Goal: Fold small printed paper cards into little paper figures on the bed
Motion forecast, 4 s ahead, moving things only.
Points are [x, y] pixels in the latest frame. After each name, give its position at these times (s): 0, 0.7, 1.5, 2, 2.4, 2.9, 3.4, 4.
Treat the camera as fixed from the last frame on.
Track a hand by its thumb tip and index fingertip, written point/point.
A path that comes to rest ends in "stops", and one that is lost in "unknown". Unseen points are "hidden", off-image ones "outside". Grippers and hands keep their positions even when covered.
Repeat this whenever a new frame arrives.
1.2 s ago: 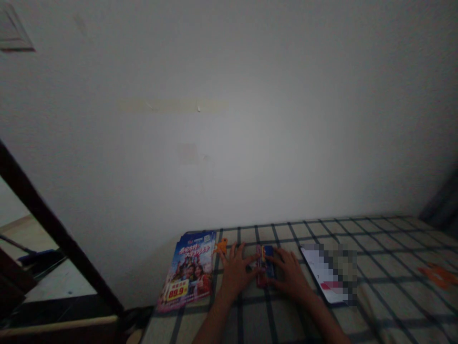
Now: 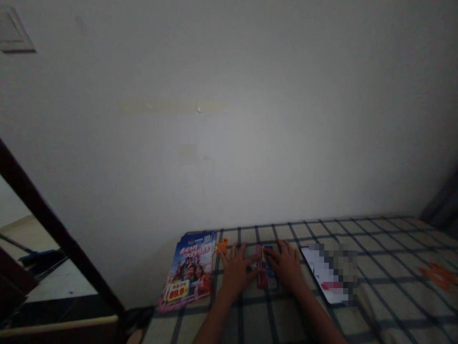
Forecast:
folded red and blue printed paper: [266, 267] [266, 266] [262, 266] [263, 268] [276, 248] [263, 249] [261, 253] [260, 258]
left hand: [262, 270]/[259, 255] [261, 271]/[257, 252] [253, 265]/[254, 251] [254, 265]/[256, 251] [251, 260]/[249, 244] [248, 255]/[249, 246] [254, 263]/[253, 254] [251, 259]/[253, 254]
right hand: [269, 257]/[266, 249] [267, 255]/[266, 245] [272, 252]/[273, 243] [274, 253]/[274, 251] [291, 246]/[290, 243] [266, 263]/[263, 263] [269, 263]/[261, 258] [270, 261]/[263, 254]

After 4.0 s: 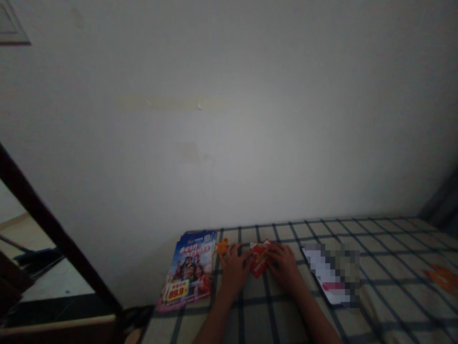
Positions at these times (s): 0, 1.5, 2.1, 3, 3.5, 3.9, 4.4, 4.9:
left hand: [251, 259]/[253, 254] [260, 273]/[265, 259] [261, 273]/[264, 261] [257, 267]/[259, 257] [251, 263]/[256, 255] [263, 272]/[259, 266] [261, 271]/[259, 265] [261, 270]/[261, 260]
right hand: [270, 261]/[263, 254] [271, 257]/[272, 251] [270, 256]/[272, 252] [274, 262]/[267, 257] [269, 265]/[263, 263] [266, 267]/[265, 265] [266, 265]/[266, 263] [266, 264]/[266, 260]

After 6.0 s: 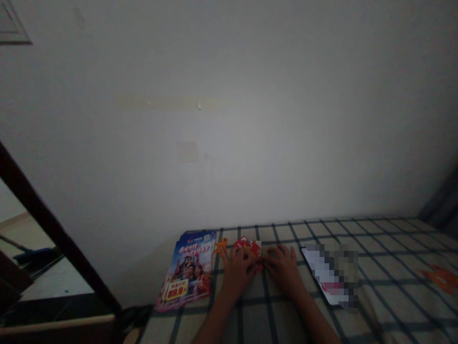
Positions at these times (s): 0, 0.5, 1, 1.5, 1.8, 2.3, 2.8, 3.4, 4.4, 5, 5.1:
right hand: [267, 265]/[262, 260] [267, 260]/[264, 259] [264, 254]/[265, 253] [263, 261]/[264, 254] [265, 266]/[264, 254] [268, 262]/[265, 261] [266, 263]/[264, 261] [268, 259]/[264, 252] [263, 259]/[262, 253] [265, 267]/[263, 253] [266, 266]/[263, 253]

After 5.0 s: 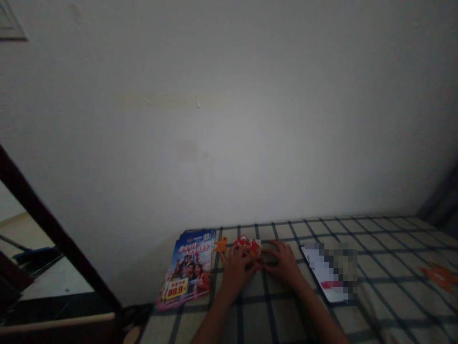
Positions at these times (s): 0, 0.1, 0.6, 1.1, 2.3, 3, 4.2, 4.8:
folded red and blue printed paper: [250, 250] [251, 250] [255, 253] [259, 254] [260, 251] stops
left hand: [258, 266]/[259, 256] [258, 266]/[258, 256] [251, 261]/[257, 252] [248, 259]/[252, 254] [254, 268]/[259, 257] [254, 267]/[259, 260] [261, 260]/[261, 256] [262, 260]/[261, 255]
right hand: [264, 265]/[262, 251] [265, 265]/[263, 252] [267, 261]/[266, 256] [275, 257]/[268, 251] [267, 265]/[262, 253] [268, 264]/[263, 265] [268, 257]/[265, 257] [270, 260]/[268, 258]

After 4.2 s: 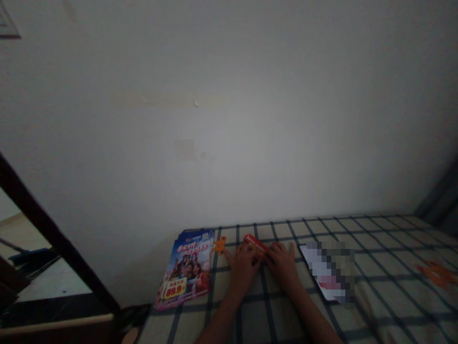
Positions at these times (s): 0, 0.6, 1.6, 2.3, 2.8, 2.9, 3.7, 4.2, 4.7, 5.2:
left hand: [260, 259]/[260, 255] [260, 259]/[260, 254] [262, 265]/[264, 254] [262, 267]/[264, 255] [259, 264]/[263, 258] [256, 264]/[262, 258] stops
right hand: [267, 257]/[263, 256] [269, 259]/[267, 258] [271, 260]/[265, 257] [275, 257]/[271, 253] [272, 253]/[273, 254] [272, 253]/[273, 254] [267, 256]/[272, 255] [272, 255]/[272, 253] [273, 258]/[269, 257] [275, 255]/[272, 253]

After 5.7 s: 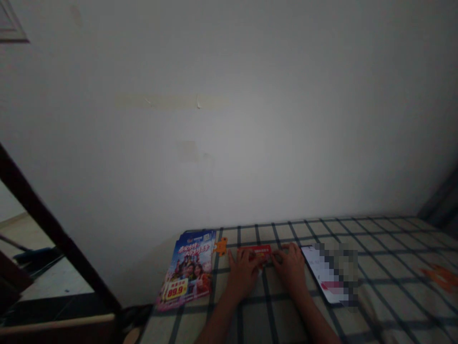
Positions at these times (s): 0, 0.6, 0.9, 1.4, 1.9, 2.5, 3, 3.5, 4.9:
left hand: [257, 268]/[266, 258] [258, 267]/[265, 258] [257, 265]/[263, 256] [248, 263]/[258, 251] [257, 264]/[263, 258] [257, 261]/[256, 253] [251, 260]/[254, 255] [261, 267]/[257, 252] [252, 259]/[252, 252]
right hand: [274, 255]/[274, 254] [270, 257]/[275, 257] [270, 259]/[275, 257] [273, 259]/[266, 255] [273, 260]/[265, 254] [272, 263]/[265, 258] [272, 262]/[265, 259] [272, 260]/[269, 247] [272, 263]/[267, 258]

